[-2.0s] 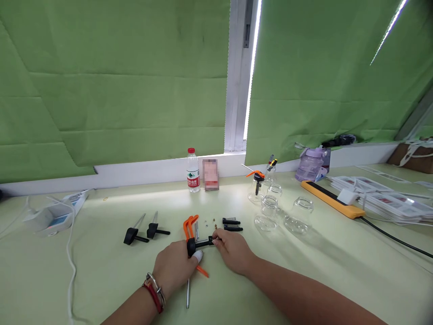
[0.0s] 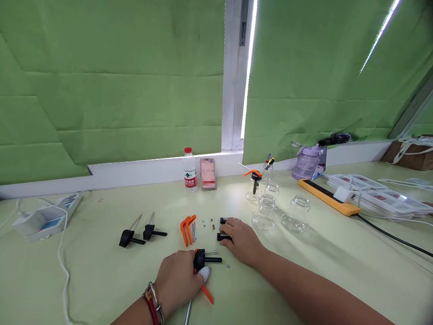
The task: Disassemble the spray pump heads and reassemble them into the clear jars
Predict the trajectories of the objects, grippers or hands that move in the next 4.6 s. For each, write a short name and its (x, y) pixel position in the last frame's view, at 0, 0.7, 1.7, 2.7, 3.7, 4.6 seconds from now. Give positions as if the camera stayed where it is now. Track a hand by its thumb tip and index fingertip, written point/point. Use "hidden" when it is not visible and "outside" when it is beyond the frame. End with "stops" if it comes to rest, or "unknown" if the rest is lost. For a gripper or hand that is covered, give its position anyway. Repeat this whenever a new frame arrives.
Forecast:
black pump head with metal spout: (200, 259) (198, 259) (197, 256) (211, 277) (204, 262) (231, 246)
orange trigger lever: (207, 293) (203, 294) (198, 295) (216, 268) hidden (177, 227)
thin metal piston rod: (212, 254) (210, 252) (211, 252) (217, 260) (191, 235) (191, 235)
left hand: (202, 269)/(194, 273) (199, 268)/(193, 273) (195, 268)/(191, 269) (200, 286)/(206, 276) (201, 274)/(208, 259) (178, 236)/(178, 232)
right hand: (223, 241)/(221, 236) (236, 271)/(229, 274) (216, 242)/(220, 254) (213, 252)/(218, 259) (200, 245)/(200, 248) (227, 235)/(227, 241)

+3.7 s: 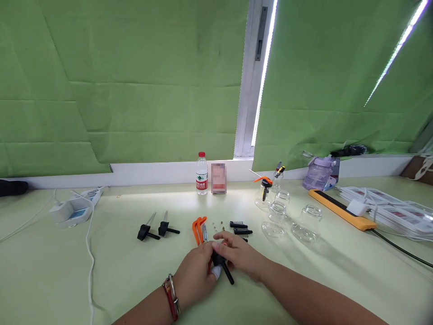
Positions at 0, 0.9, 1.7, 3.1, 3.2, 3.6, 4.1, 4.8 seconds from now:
black pump head with metal spout: (219, 258) (244, 245) (215, 250) hidden hidden (165, 226) stops
black pump head with metal spout: (267, 184) (267, 184) (267, 184) (266, 183) (265, 184) (255, 176) (236, 274) (203, 253)
black pump head with metal spout: (163, 228) (163, 228) (163, 228) (151, 234) stops
orange trigger lever: (263, 179) (263, 179) (263, 179) (258, 180) (257, 180) (252, 168) (233, 257) (219, 255)
clear jar: (263, 200) (263, 200) (263, 200) (262, 201) (262, 202) (255, 187) (229, 310) (197, 296)
black plastic pump tube: (265, 195) (265, 195) (265, 195) (264, 197) (264, 198) (256, 219) (227, 305) (197, 291)
left hand: (214, 270)/(220, 257) (191, 233)/(191, 230) (217, 257)/(218, 233) (181, 223)/(181, 215) (181, 223)/(183, 215) (187, 225)/(191, 214) (239, 310)/(224, 238) (208, 247)/(211, 242)
right hand: (214, 242)/(214, 246) (240, 235)/(239, 241) (232, 273)/(219, 239) (264, 186)/(262, 176) (264, 188)/(261, 180) (253, 178)/(255, 173) (224, 284)/(216, 229) (230, 238)/(237, 248)

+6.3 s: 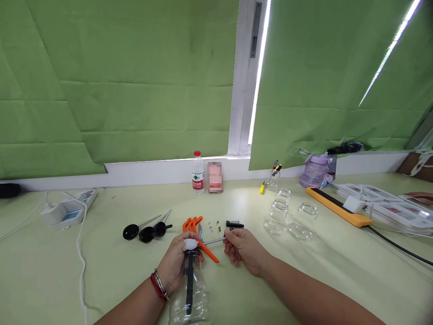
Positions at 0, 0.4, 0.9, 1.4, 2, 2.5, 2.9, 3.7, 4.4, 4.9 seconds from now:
black pump head with metal spout: (191, 249) (189, 249) (190, 249) (190, 249) (189, 248) (188, 248) (188, 247) (183, 244) (197, 258) (196, 257)
orange trigger lever: (207, 251) (206, 251) (207, 250) (207, 251) (205, 248) (205, 249) (205, 248) (199, 237) (198, 235) (197, 232)
clear jar: (189, 292) (186, 293) (187, 293) (187, 292) (187, 291) (187, 291) (187, 289) (186, 284) (224, 266) (224, 263)
black plastic pump tube: (230, 237) (230, 237) (230, 237) (230, 237) (230, 237) (230, 239) hidden hidden (239, 237) (239, 237)
black plastic pump tube: (189, 290) (187, 290) (188, 289) (188, 288) (188, 285) (187, 285) (188, 284) (186, 275) (220, 261) (220, 258)
left hand: (198, 244)/(199, 239) (196, 244)/(199, 239) (197, 244)/(199, 239) (196, 244)/(199, 239) (195, 243)/(197, 238) (195, 243)/(196, 238) (194, 242)/(195, 237) (189, 234)/(190, 232) (202, 237)/(200, 249) (201, 236)/(199, 248)
right hand: (224, 231)/(226, 242) (225, 237)/(226, 236) (225, 235)/(227, 237) (227, 233)/(228, 234) (232, 238)/(228, 244) (238, 238)/(235, 245) (231, 236)/(227, 242) (223, 229)/(224, 236) (232, 251)/(227, 248) (237, 251)/(228, 235)

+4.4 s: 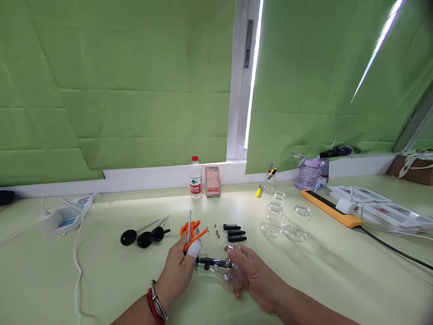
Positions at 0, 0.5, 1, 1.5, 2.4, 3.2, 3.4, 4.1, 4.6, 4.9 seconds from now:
black pump head with metal spout: (195, 262) (195, 261) (193, 259) (194, 259) (184, 249) (186, 251) (194, 261) (200, 251) stops
orange trigger lever: (196, 238) (195, 236) (196, 233) (198, 233) (187, 234) (191, 229) (198, 233) (208, 280) (213, 280) (212, 278)
clear jar: (222, 268) (221, 266) (218, 261) (220, 268) (287, 246) (276, 231) stops
black plastic pump tube: (218, 264) (218, 261) (216, 259) (217, 259) (207, 240) (210, 243) (220, 256) (220, 250) stops
thin metal piston rod: hidden hidden hidden hidden hidden hidden (204, 264) (210, 247) stops
left hand: (200, 240)/(198, 252) (199, 239)/(197, 252) (200, 237)/(201, 252) (201, 238)/(200, 253) (185, 232)/(187, 244) (188, 232)/(190, 244) (198, 239)/(201, 251) (210, 258)/(203, 263) (211, 259)/(200, 268) (210, 257)/(199, 268)
right hand: (229, 254)/(224, 251) (234, 254)/(225, 239) (233, 269)/(224, 240) (232, 289)/(220, 249) (282, 257)/(288, 235) (267, 239)/(287, 215) (239, 266)/(223, 255) (223, 251)/(221, 256) (222, 254)/(216, 247) (220, 253)/(216, 247)

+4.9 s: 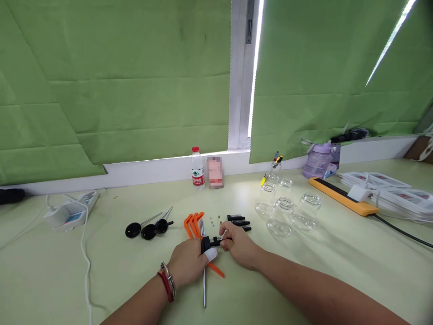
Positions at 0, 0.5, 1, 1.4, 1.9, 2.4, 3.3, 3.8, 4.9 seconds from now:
black plastic pump tube: (220, 241) (222, 240) (222, 240) (222, 240) (222, 240) (221, 240) (222, 241) (236, 236) (241, 222)
left hand: (213, 248)/(203, 259) (213, 248)/(202, 258) (212, 247)/(202, 258) (212, 246)/(202, 257) (211, 246)/(201, 257) (211, 246)/(200, 256) (207, 255)/(198, 257) stops
right hand: (224, 244)/(220, 238) (224, 244)/(220, 239) (224, 244)/(221, 240) (223, 243)/(220, 238) (224, 242)/(221, 238) (224, 242)/(221, 238) (225, 243)/(224, 241) (241, 236)/(240, 236) (249, 220)/(251, 224)

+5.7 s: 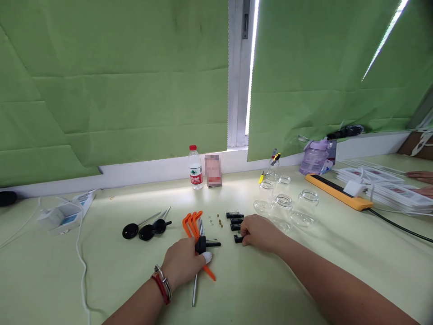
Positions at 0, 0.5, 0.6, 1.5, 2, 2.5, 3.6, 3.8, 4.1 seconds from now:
black pump head with metal spout: (200, 245) (190, 229) (188, 227) (201, 236) (211, 250) (219, 279) (236, 213) (236, 214) (231, 220)
orange trigger lever: (209, 272) (196, 251) (195, 247) (201, 265) (203, 274) (224, 271) (191, 242) (184, 235) (184, 232)
thin metal piston rod: (211, 240) (212, 239) (212, 239) (213, 237) (216, 239) (213, 230) (208, 239) stops
left hand: (206, 253)/(198, 258) (196, 231)/(194, 238) (194, 230)/(192, 239) (202, 246)/(201, 245) (209, 260)/(211, 257) (209, 292)/(216, 286) (192, 228)/(193, 225) (185, 226)/(184, 230) (184, 232)/(184, 230)
right hand: (246, 244)/(247, 241) (227, 252)/(226, 251) (217, 271)/(209, 260) (221, 242)/(221, 253) (214, 252)/(225, 250) (217, 230)/(217, 232) (232, 211)/(232, 211) (233, 211)/(233, 211) (227, 220)/(229, 215)

